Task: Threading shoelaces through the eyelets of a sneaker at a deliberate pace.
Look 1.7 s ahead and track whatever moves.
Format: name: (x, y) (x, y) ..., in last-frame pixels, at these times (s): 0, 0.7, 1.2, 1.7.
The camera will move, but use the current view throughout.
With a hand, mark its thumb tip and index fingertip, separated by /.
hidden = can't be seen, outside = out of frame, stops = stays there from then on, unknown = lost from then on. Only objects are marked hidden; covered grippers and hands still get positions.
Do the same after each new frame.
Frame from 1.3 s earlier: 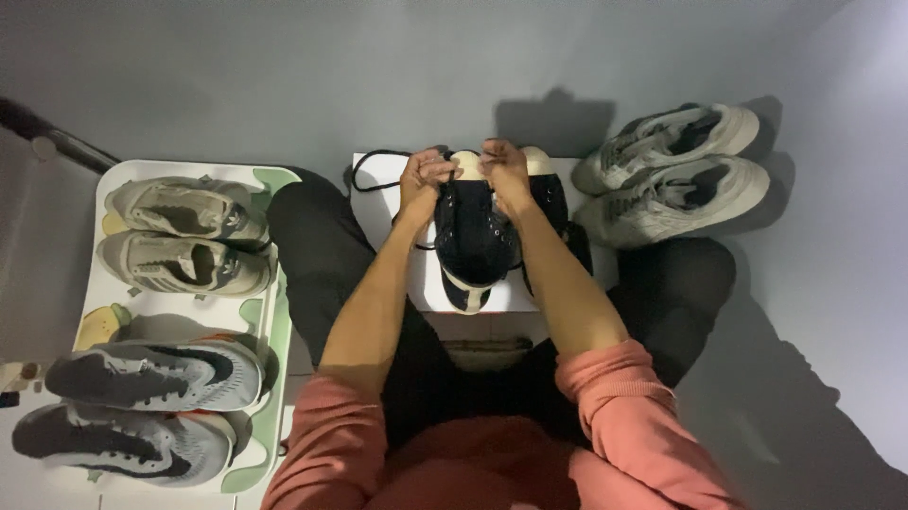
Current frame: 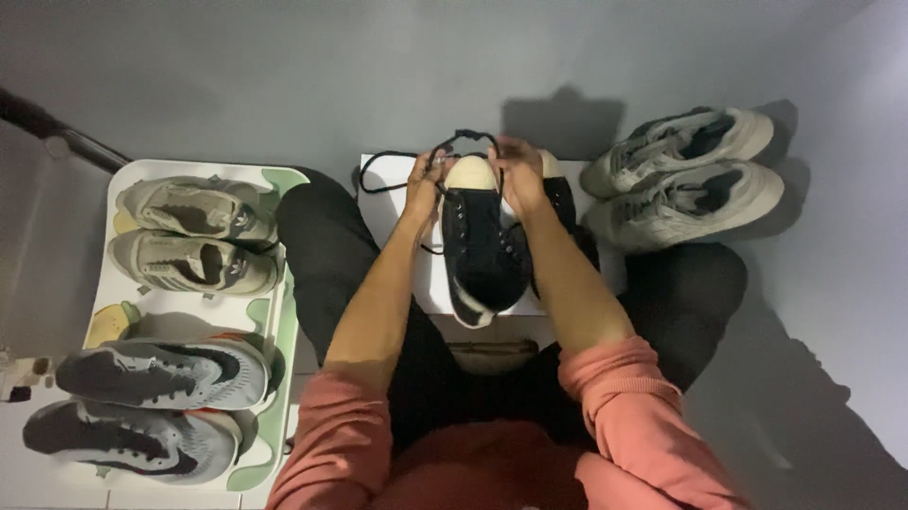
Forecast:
black shoelace: (448, 143) (448, 173) (447, 170) (441, 168)
left hand: (441, 163)/(448, 153) (481, 225)/(444, 205) (446, 209)/(444, 196) (446, 201)/(429, 193)
right hand: (495, 158)/(501, 141) (467, 217)/(497, 178) (489, 211)/(487, 188) (491, 198)/(504, 189)

